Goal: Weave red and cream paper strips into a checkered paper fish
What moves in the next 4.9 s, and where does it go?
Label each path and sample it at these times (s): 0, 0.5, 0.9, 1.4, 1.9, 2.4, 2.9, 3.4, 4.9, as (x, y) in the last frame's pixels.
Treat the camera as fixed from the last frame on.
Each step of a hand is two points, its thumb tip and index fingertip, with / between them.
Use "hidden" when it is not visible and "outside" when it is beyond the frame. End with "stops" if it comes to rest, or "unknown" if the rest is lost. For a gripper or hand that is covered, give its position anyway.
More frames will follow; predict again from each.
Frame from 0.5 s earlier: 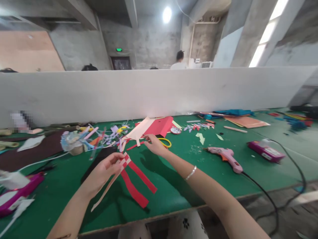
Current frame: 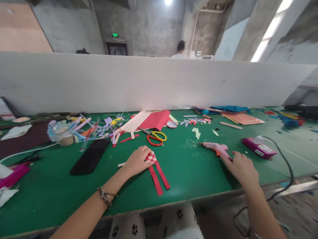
pink hot glue gun: (220, 149) (207, 146) (197, 144) (179, 146) (168, 150) (168, 150) (168, 150) (172, 148) (194, 144)
left hand: (152, 162)/(151, 159) (151, 158)/(148, 161) (152, 157)/(147, 160) (147, 154)/(147, 158) (148, 154)/(148, 159) (148, 154)/(149, 158) (147, 155)/(148, 158) (147, 154)/(149, 158) (145, 160)/(143, 157)

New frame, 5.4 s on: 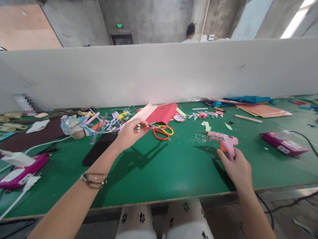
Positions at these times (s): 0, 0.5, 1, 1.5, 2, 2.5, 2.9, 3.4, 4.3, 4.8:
woven red and cream paper fish: (148, 127) (151, 165) (151, 166) (152, 166) (151, 166) (151, 165) (155, 168) (153, 139) (150, 133) (153, 133)
pink hot glue gun: (225, 141) (222, 142) (220, 142) (221, 142) (222, 142) (236, 136) stops
left hand: (148, 132)/(149, 132) (150, 160)/(156, 160) (153, 166)/(156, 169) (151, 167)/(156, 169) (149, 168)/(149, 153) (148, 165)/(143, 160) (151, 166)/(150, 167) (151, 136)/(152, 135) (151, 135)/(149, 141) (149, 132)/(148, 137)
right hand: (217, 150)/(225, 156) (215, 151)/(225, 158) (215, 152)/(224, 157) (215, 152)/(226, 158) (216, 150)/(226, 155) (231, 142)/(234, 145) (192, 151)/(189, 145) (161, 139)/(155, 135) (155, 141)/(157, 145) (159, 136)/(157, 132)

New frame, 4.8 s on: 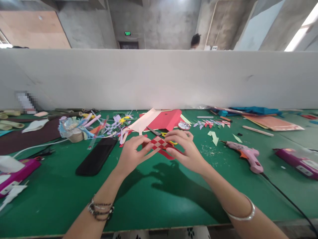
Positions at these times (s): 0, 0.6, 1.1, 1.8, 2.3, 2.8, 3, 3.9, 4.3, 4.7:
woven red and cream paper fish: (158, 143) (160, 145) (160, 147) (169, 140) (173, 136) (179, 127) (173, 132) (163, 139) (162, 140) (161, 142)
left hand: (154, 142)/(152, 148) (159, 149)/(151, 159) (162, 151)/(160, 154) (145, 141)/(147, 142) (112, 149)/(100, 141) (136, 141)/(132, 130) (155, 148)/(160, 143) (168, 156)/(169, 160) (169, 158)/(167, 162) (158, 146)/(158, 146)
right hand: (165, 148)/(163, 142) (162, 148)/(163, 152) (162, 153)/(161, 151) (173, 137)/(171, 141) (176, 133)/(176, 136) (182, 128)/(183, 133) (176, 132)/(179, 137) (166, 141)/(168, 144) (162, 144)/(162, 148) (162, 146)/(164, 154)

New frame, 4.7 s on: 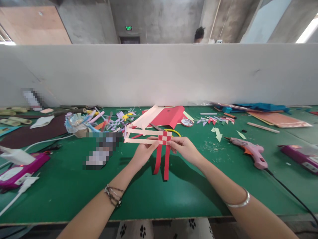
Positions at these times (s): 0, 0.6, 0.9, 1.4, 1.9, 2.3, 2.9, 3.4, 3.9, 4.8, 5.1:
woven red and cream paper fish: (164, 138) (154, 131) (150, 130) (146, 125) (141, 125) (142, 125) (143, 124) (143, 124) (143, 124) (144, 125) (138, 123)
red and yellow handled scissors: (170, 133) (168, 134) (162, 132) (176, 138) (180, 148) (179, 149) (178, 151) (178, 151) (178, 152) (178, 151) (181, 147)
left hand: (162, 141)/(162, 141) (152, 135)/(149, 135) (148, 133)/(146, 133) (144, 130)/(141, 129) (140, 129)/(136, 128) (141, 128)/(136, 128) (142, 128)/(137, 129) (142, 129)/(137, 129) (142, 130)/(137, 129) (142, 131)/(137, 130) (137, 128)/(133, 128)
right hand: (166, 142)/(168, 149) (172, 140)/(172, 138) (164, 136)/(165, 135) (170, 141)/(178, 143) (173, 155)/(185, 153) (173, 158)/(184, 155) (171, 158)/(184, 157) (172, 158)/(185, 157) (172, 158)/(186, 158) (171, 158)/(187, 158) (175, 154)/(187, 155)

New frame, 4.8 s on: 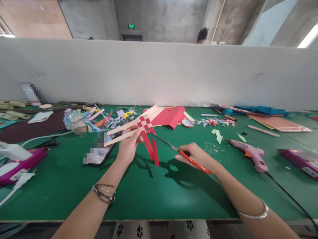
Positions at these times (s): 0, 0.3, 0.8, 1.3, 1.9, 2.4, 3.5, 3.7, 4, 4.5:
woven red and cream paper fish: (145, 123) (139, 122) (168, 142) (175, 135) (169, 140) (143, 121) stops
red and yellow handled scissors: (180, 151) (182, 148) (188, 141) (195, 138) (188, 141) (180, 149) (179, 152) stops
left hand: (143, 129)/(138, 129) (138, 127)/(134, 127) (163, 151)/(167, 156) (161, 148)/(162, 150) (168, 145)/(166, 153) (144, 127)/(143, 137) stops
right hand: (172, 158)/(187, 159) (175, 154)/(188, 156) (173, 150)/(181, 148) (179, 143)/(188, 142) (173, 149)/(182, 148) (171, 156)/(184, 155) (169, 159)/(182, 158) stops

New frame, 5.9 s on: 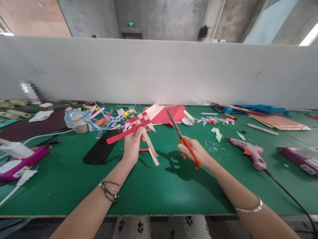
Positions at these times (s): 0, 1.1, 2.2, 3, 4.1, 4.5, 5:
woven red and cream paper fish: (143, 119) (173, 138) (141, 115) (146, 118) (146, 118) stops
red and yellow handled scissors: (182, 139) (191, 137) (181, 149) stops
left hand: (144, 126)/(144, 132) (166, 142)/(165, 150) (137, 123)/(139, 129) (141, 126)/(145, 130) (140, 126)/(144, 131) (141, 126)/(144, 131) (139, 124)/(142, 129)
right hand: (175, 146)/(182, 148) (175, 142)/(183, 143) (171, 156)/(185, 154) (170, 158)/(184, 157) (171, 157)/(187, 157) (172, 157)/(187, 157) (174, 154)/(190, 155)

